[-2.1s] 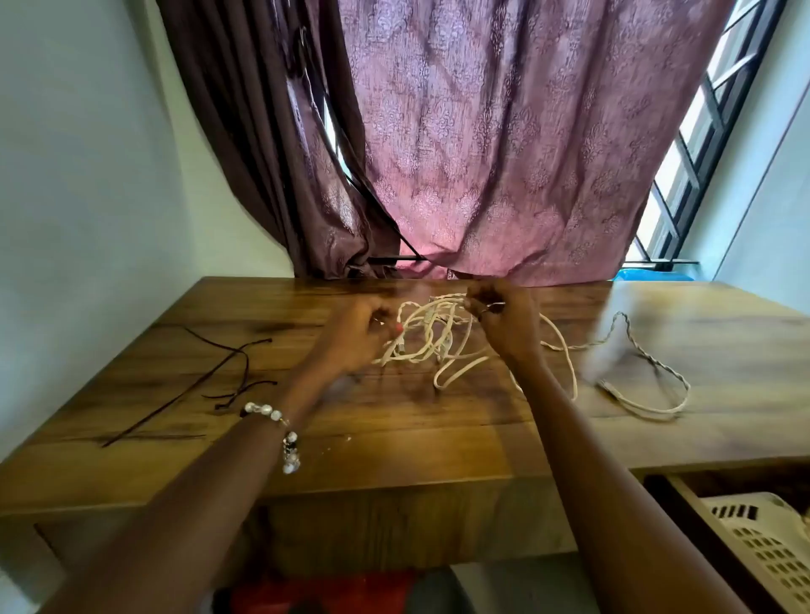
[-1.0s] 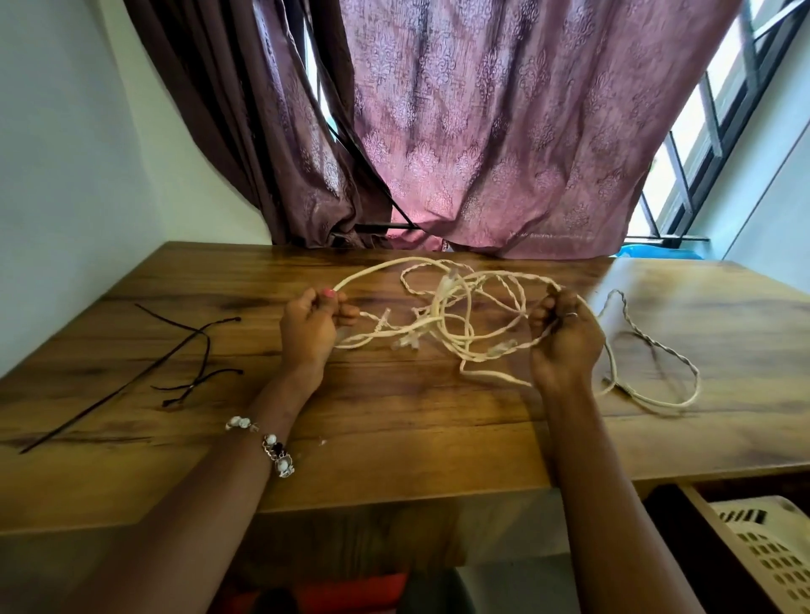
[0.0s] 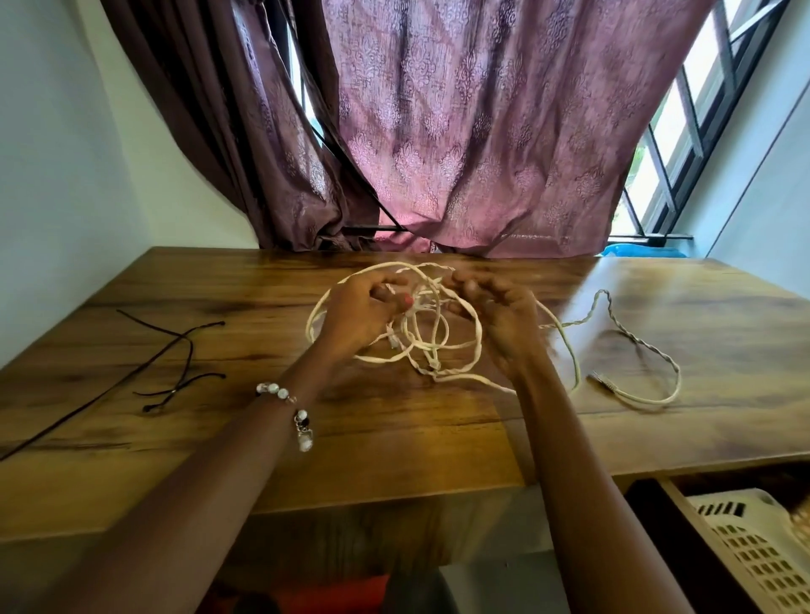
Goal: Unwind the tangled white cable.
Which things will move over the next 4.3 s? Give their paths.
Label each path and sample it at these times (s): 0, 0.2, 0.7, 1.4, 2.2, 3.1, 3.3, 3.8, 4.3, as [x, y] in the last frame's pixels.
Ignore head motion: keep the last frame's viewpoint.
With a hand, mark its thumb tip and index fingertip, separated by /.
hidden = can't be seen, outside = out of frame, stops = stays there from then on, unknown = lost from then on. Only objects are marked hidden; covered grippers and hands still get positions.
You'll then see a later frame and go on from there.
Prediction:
smooth white cable: [424, 323] [421, 322] [450, 269] [454, 255] [428, 304] [441, 294] [453, 285] [435, 294] [424, 295]
twisted white cable: [462, 323] [472, 316] [456, 322] [482, 311] [464, 312] [478, 310] [461, 300] [472, 308] [462, 303]
left hand: [412, 297]/[409, 281] [424, 323]/[425, 305] [378, 356]/[388, 353] [475, 350]/[441, 317] [366, 241]/[383, 264] [386, 219]/[375, 265] [346, 217]/[346, 247] [369, 216]/[378, 226] [349, 215]/[351, 217]
right hand: [458, 290]/[451, 283] [432, 314]/[430, 315] [520, 224]/[512, 226] [480, 189]/[474, 194] [464, 345]/[470, 296] [512, 273]/[525, 216] [598, 231]/[594, 218] [558, 235]/[524, 216] [477, 351]/[489, 316]

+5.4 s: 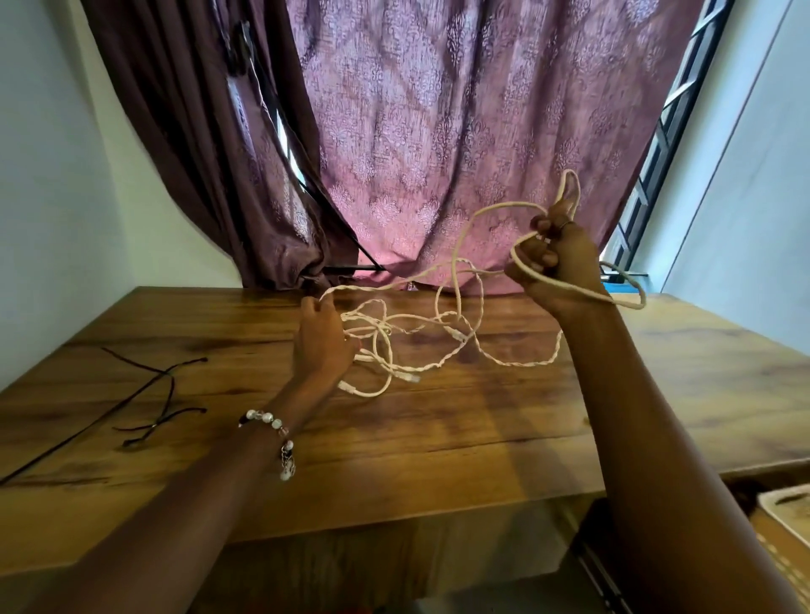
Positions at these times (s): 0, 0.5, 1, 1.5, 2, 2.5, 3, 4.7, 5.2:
smooth white cable: [487, 260] [490, 245] [493, 225] [445, 240] [387, 221] [389, 259] [389, 259] [469, 319] [399, 309]
twisted white cable: [437, 344] [439, 346] [448, 354] [448, 354] [446, 353] [424, 353] [412, 346] [427, 338] [425, 348]
left hand: [359, 338]/[332, 295] [386, 359]/[364, 307] [442, 327]/[415, 265] [338, 237]/[347, 232] [315, 173]/[290, 166] [342, 209]/[341, 201] [337, 213]/[342, 200] [368, 309]/[354, 322] [305, 310]/[308, 313]

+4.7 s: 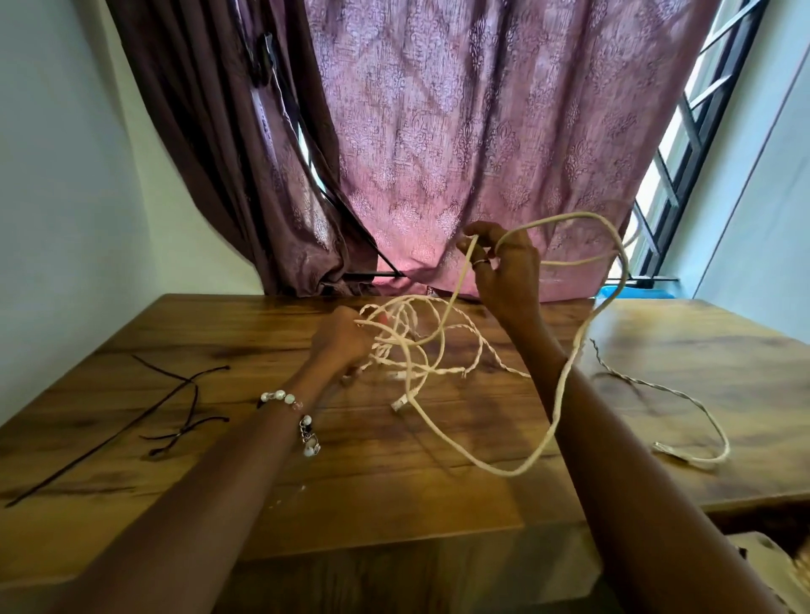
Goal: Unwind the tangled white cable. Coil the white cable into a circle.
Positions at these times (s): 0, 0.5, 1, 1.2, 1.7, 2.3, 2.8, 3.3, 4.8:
smooth white cable: [494, 329] [421, 319] [372, 313] [401, 318] [379, 274] [369, 321] [375, 322] [385, 301] [357, 328]
twisted white cable: [449, 348] [448, 359] [475, 352] [502, 353] [487, 347] stops
left hand: [389, 318]/[374, 330] [327, 320]/[330, 323] [275, 345]/[275, 355] [307, 338]/[311, 351] [275, 272]/[312, 301] [409, 361]/[388, 362] [353, 288]/[331, 252] [335, 286]/[333, 285] [319, 284]/[341, 309]
right hand: [467, 241]/[464, 234] [412, 274]/[434, 280] [396, 349]/[391, 355] [444, 330]/[441, 340] [401, 311]/[407, 306] [424, 325]/[409, 324] [407, 330]/[394, 303] [396, 252]/[397, 256] [365, 287]/[369, 285]

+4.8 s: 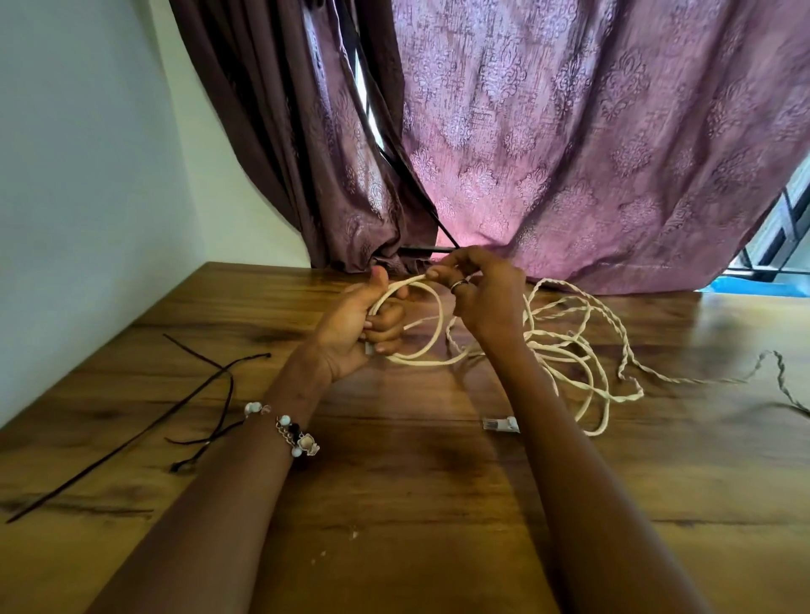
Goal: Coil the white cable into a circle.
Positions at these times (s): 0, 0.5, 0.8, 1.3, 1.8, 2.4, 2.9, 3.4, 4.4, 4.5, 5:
smooth white cable: [424, 323] [393, 299] [381, 303] [405, 331] [411, 339] [376, 283] [370, 302] [395, 325] [413, 335] [412, 336] [385, 300]
left hand: [380, 264]/[407, 298] [302, 239]/[329, 260] [289, 239]/[322, 258] [375, 269]/[387, 284] [394, 288]/[397, 319] [321, 238]/[335, 265] [300, 233]/[319, 253] [384, 278]/[396, 288] [409, 298]/[420, 312] [410, 300]/[422, 313] [353, 248]/[360, 281]
right hand: [435, 270]/[441, 268] [447, 314]/[438, 305] [433, 339]/[418, 327] [406, 310]/[401, 302] [428, 298]/[420, 286] [464, 265]/[457, 270] [426, 334]/[414, 312] [409, 306]/[423, 297] [431, 306]/[407, 287] [428, 309]/[408, 292] [468, 288]/[454, 268]

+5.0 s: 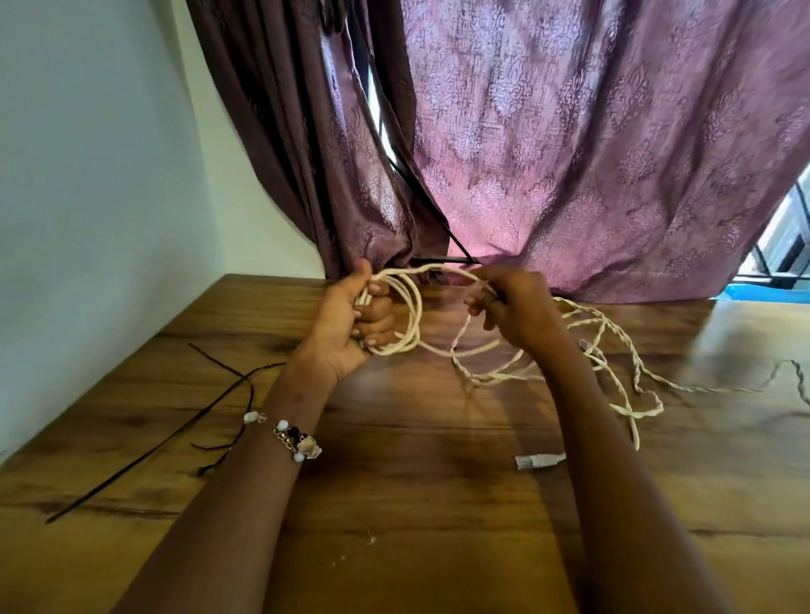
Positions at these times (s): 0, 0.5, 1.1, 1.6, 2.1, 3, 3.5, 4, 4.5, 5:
smooth white cable: [399, 310] [386, 287] [395, 320] [390, 337] [410, 317] [423, 335] [393, 314] [355, 302] [412, 329] [410, 320]
left hand: [368, 260]/[375, 292] [331, 240]/[349, 264] [340, 251]/[347, 281] [352, 257]/[361, 267] [395, 287]/[410, 326] [420, 296]/[429, 321] [375, 276]/[371, 300] [295, 257]/[316, 278] [416, 305]/[432, 334] [393, 273]/[403, 302]
right hand: [480, 298]/[466, 279] [503, 266]/[498, 257] [432, 362]/[428, 336] [420, 386]/[406, 384] [459, 269]/[446, 267] [440, 265]/[433, 279] [511, 256]/[515, 246] [410, 371]/[410, 352] [402, 291]/[399, 286] [457, 274]/[461, 267]

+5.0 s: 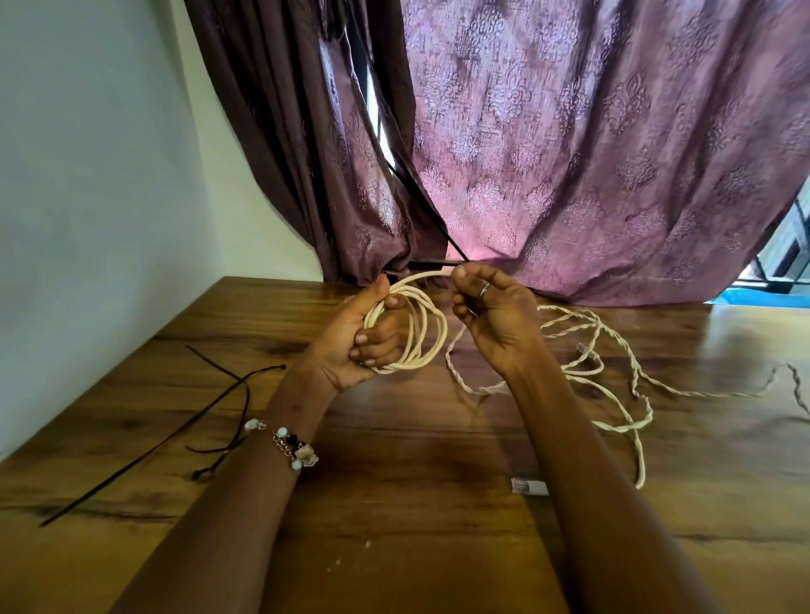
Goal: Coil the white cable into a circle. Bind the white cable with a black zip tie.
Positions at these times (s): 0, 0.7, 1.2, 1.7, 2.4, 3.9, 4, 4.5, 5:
smooth white cable: [408, 324] [408, 333] [408, 339] [406, 355] [404, 372] [388, 397] [394, 390] [422, 377] [415, 398]
short black zip tie: [218, 449] [218, 449] [218, 449] [218, 449] [218, 449] [237, 381] [252, 376] [371, 342] [352, 360]
left hand: [391, 276]/[400, 305] [389, 280]/[399, 314] [399, 290]/[398, 306] [397, 298]/[392, 311] [388, 313]/[377, 328] [291, 314]/[294, 310] [311, 324]/[314, 310] [378, 302]/[378, 306] [375, 316]/[374, 324]
right hand: [455, 278]/[459, 271] [417, 302]/[402, 299] [427, 282]/[423, 321] [401, 305]/[392, 314] [407, 314]/[396, 332] [397, 338]/[388, 355] [400, 333]/[392, 348] [422, 327]/[419, 342] [405, 351]/[395, 354]

